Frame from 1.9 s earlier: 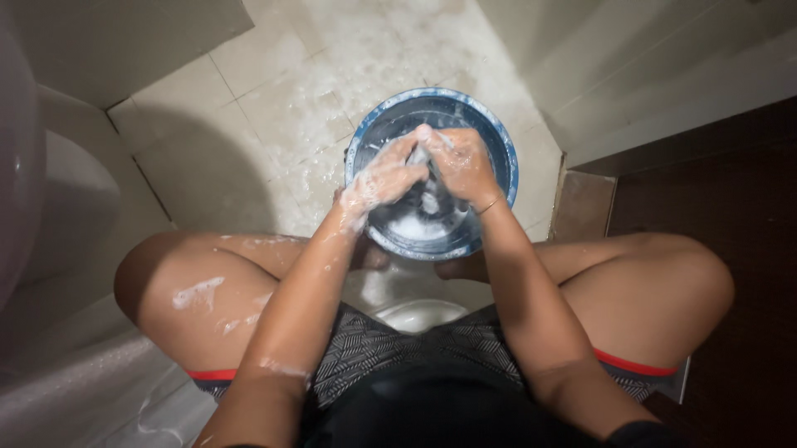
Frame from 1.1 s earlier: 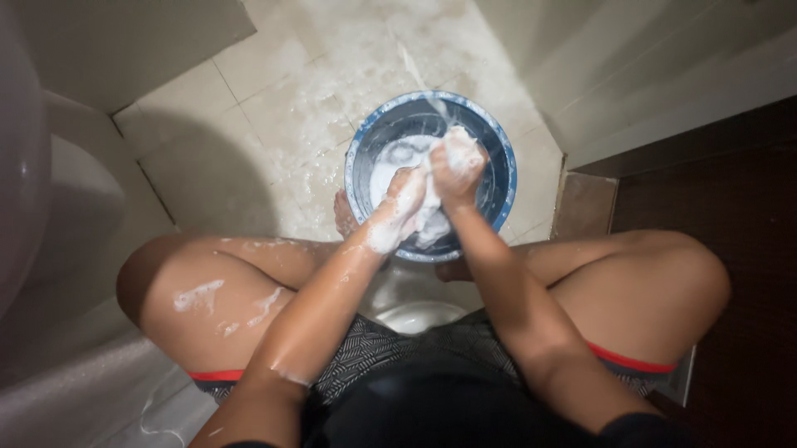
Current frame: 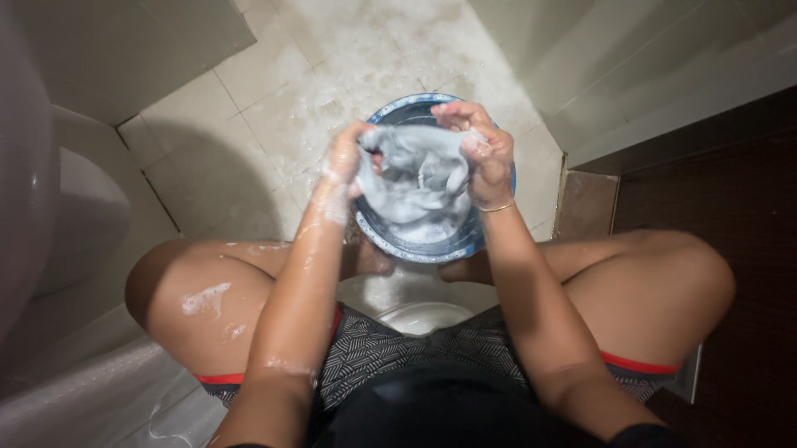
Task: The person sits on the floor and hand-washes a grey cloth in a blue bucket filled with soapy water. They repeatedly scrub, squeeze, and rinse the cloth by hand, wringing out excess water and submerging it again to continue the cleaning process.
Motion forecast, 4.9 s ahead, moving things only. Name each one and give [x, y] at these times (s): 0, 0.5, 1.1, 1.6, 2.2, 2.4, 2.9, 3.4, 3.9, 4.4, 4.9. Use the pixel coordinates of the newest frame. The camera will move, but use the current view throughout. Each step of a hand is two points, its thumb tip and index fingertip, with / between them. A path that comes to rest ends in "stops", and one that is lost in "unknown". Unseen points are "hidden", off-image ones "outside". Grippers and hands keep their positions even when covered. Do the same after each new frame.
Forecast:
light grey cloth: [415, 174] [425, 200] [405, 183] [427, 161] [418, 174] [401, 189] [433, 159] [416, 188] [401, 174] [433, 192] [436, 168]
left hand: [364, 121]/[372, 137] [428, 169]/[430, 174] [390, 164]/[388, 154] [411, 137]/[422, 145] [407, 144]/[415, 157] [403, 145]/[391, 159] [408, 139]/[420, 145] [416, 163]/[425, 172] [368, 128]/[372, 142] [429, 168]/[440, 173] [440, 195]/[441, 193]
right hand: [459, 148]/[449, 146] [420, 152]/[427, 155] [417, 193]/[416, 183] [400, 193]/[396, 179] [433, 128]/[438, 145] [417, 170]/[415, 157] [407, 170]/[409, 168] [436, 133]/[436, 155] [422, 177]/[427, 165] [430, 151]/[441, 141] [453, 100]/[467, 109]

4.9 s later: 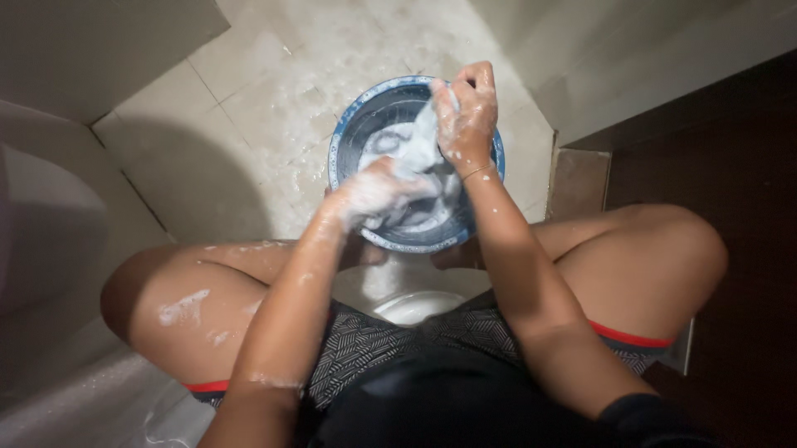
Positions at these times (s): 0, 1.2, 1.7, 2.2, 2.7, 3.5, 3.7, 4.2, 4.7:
light grey cloth: [422, 159] [401, 175] [372, 162] [409, 176] [427, 165] [423, 95] [426, 94] [424, 83] [460, 49]
left hand: [427, 187]/[428, 185] [415, 150]/[423, 153] [363, 123]/[375, 117] [411, 166]/[424, 162] [415, 177]/[416, 168] [446, 76]/[435, 35] [458, 59]/[450, 30] [464, 23]/[446, 5] [489, 30]/outside
right hand: [436, 88]/[451, 97] [404, 158]/[412, 152] [398, 194]/[400, 181] [404, 163]/[411, 138] [420, 117]/[437, 110] [419, 19]/outside outside outside outside

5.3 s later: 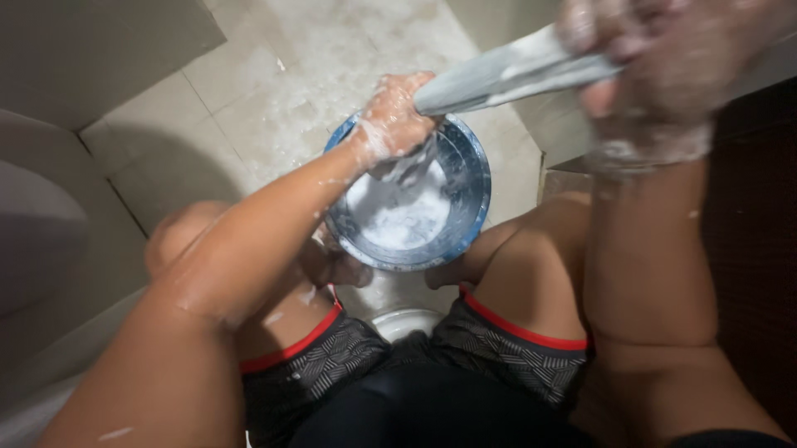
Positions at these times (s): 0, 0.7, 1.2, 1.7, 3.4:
light grey cloth: [455, 90] [438, 23] [430, 41] [435, 38] [438, 40]
left hand: [443, 107]/[444, 96] [375, 27]/[370, 10] [415, 26]/[410, 1] [421, 31]/outside outside/[426, 8]
right hand: [640, 24]/outside [614, 6]/outside [406, 104]/[416, 11] [407, 82]/[417, 25] [409, 52]/[415, 23]

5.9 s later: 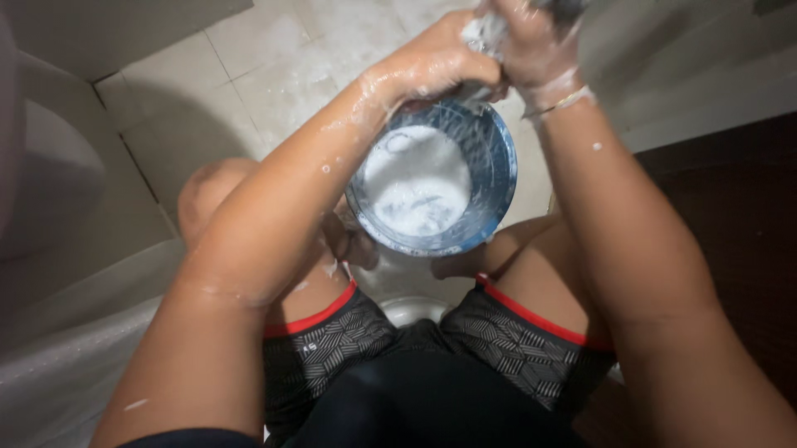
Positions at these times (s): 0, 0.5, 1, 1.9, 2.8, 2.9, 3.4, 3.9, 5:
light grey cloth: [488, 37] [496, 29] [505, 26] outside outside outside hidden hidden hidden
left hand: [503, 78]/[505, 68] [471, 82]/[473, 76] [473, 101]/[473, 94] outside outside outside [412, 146]/[410, 140] [396, 222]/[400, 210] [412, 129]/[408, 124]

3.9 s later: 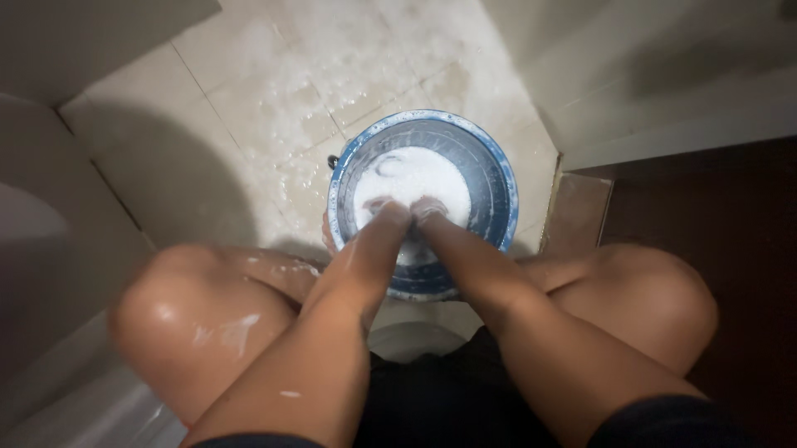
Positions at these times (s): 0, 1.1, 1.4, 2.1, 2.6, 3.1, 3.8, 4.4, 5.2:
dark grey cloth: hidden [407, 192] [423, 181] [414, 191] [419, 217] [455, 189] [448, 211] [419, 196] [428, 245]
left hand: [394, 236]/[397, 221] [399, 167]/[395, 157] [364, 164]/[362, 163] [382, 164]/[395, 160] [401, 229]/[404, 232] [420, 174]/[433, 138] [466, 162]/[462, 127] [406, 206]/[400, 187] [412, 236]/[409, 227]
right hand: [413, 229]/[414, 204] [435, 159]/[432, 167] [475, 119]/[472, 132] [437, 172]/[444, 161] [428, 180]/[431, 169] [543, 179]/[517, 176] [480, 168]/[489, 138] [419, 215]/[430, 199] [415, 221]/[420, 217]

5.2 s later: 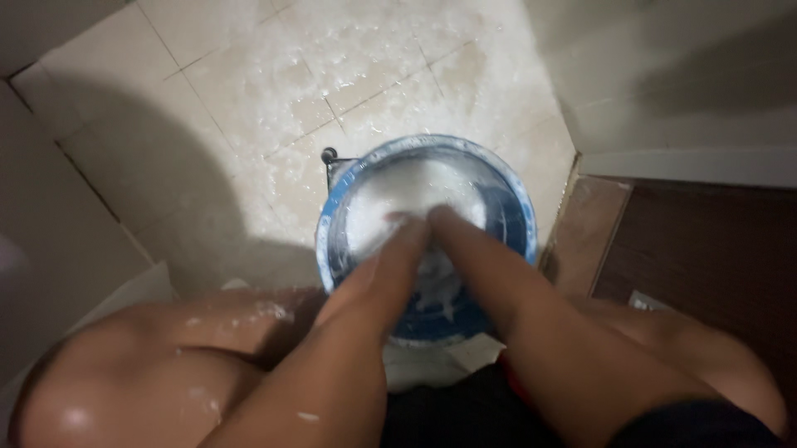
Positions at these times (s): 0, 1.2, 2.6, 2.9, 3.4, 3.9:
dark grey cloth: [430, 249] [531, 214] [417, 222] [441, 235] [533, 295] [415, 196]
left hand: [413, 240]/[410, 228] [476, 157]/[478, 119] [402, 199]/[401, 185] [449, 206]/[446, 181] [557, 215]/[533, 179] [400, 205]/[391, 180]
right hand: [417, 222]/[423, 217] [662, 181]/[612, 157] [423, 206]/[430, 196] [482, 222]/[480, 216] [686, 321]/[724, 257] [410, 219]/[440, 166]

